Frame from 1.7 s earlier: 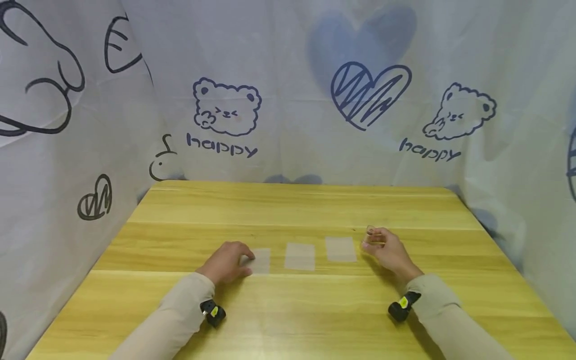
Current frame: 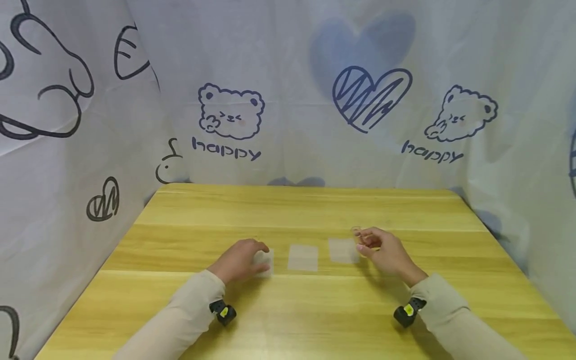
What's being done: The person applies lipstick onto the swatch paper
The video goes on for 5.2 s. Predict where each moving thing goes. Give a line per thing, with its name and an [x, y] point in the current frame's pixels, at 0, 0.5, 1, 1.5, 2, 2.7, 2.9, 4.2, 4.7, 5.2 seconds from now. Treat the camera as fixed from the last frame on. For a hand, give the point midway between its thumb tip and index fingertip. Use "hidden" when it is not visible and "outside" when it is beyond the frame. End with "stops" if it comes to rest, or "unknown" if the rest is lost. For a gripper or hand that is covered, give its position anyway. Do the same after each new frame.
red lipstick tube: [365, 242] [358, 246] [349, 248] [341, 254] [334, 257] [324, 260] [323, 259] [326, 255] [331, 253] [339, 250]
clear lipstick cap: [359, 235] [348, 240] [339, 244] [330, 252] [321, 256] [311, 259] [309, 259] [299, 255] [296, 254] [293, 256]
left hand: [268, 255] [279, 252] [288, 250] [294, 252] [302, 254] [309, 258] [308, 259] [299, 257] [293, 254] [290, 254]
right hand: [352, 238] [345, 241] [339, 245] [330, 249] [323, 252] [314, 255] [314, 256] [319, 255] [325, 252] [332, 251]

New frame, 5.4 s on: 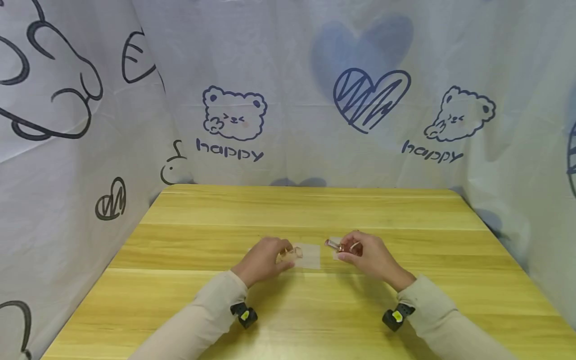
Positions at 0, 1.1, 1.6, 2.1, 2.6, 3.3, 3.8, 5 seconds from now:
red lipstick tube: [342, 247] [341, 246] [341, 248] [342, 248] [342, 247] [329, 246] [323, 249] [321, 247]
clear lipstick cap: [293, 253] [291, 267] [290, 278] [289, 280] [290, 285] [290, 285] hidden hidden
left hand: [291, 255] [289, 270] [289, 279] [288, 281] [295, 275] [310, 247] [311, 237] [311, 238]
right hand: [334, 249] [334, 245] [333, 249] [333, 250] [334, 247] [326, 246] [320, 249] [318, 246]

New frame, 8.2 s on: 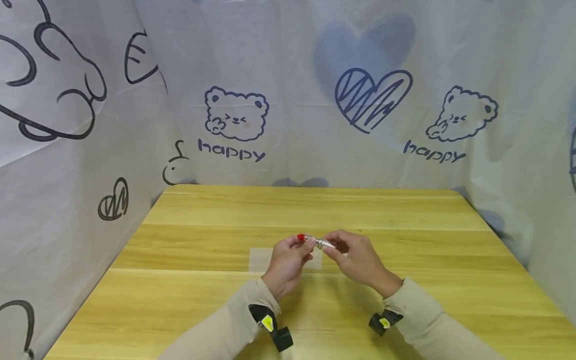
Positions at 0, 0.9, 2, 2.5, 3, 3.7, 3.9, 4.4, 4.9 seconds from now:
red lipstick tube: [319, 243] [317, 236] [310, 237] [308, 237] [304, 237] [296, 235] [294, 236] [289, 238] [287, 239]
translucent square swatch paper: [262, 260] [262, 260] [265, 260] [267, 259] [273, 253] stops
left hand: [311, 235] [288, 231] [262, 260] [264, 257] [271, 251] [267, 248] stops
right hand: [320, 242] [319, 236] [310, 237] [307, 236] [303, 235] [294, 234] [292, 234] [288, 232] [285, 235]

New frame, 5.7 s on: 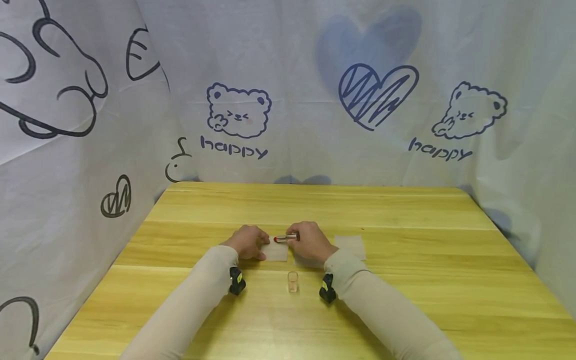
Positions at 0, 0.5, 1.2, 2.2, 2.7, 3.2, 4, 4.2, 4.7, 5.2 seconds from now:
red lipstick tube: [287, 238] [286, 240] [285, 243] [285, 251] [285, 254] [287, 249] [308, 240] [313, 239] [325, 239] [328, 239]
right hand: [285, 234] [284, 236] [283, 240] [283, 249] [282, 250] [285, 245] [304, 236] [310, 236] [321, 235] [324, 235]

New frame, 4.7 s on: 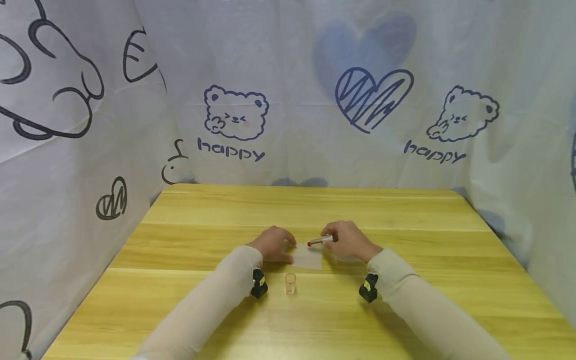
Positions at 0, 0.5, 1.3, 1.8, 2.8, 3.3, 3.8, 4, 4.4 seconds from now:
red lipstick tube: [322, 240] [325, 240] [324, 240] [324, 241] [324, 244] [325, 247] [325, 252] stops
right hand: [318, 236] [321, 236] [320, 237] [319, 238] [319, 241] [321, 245] stops

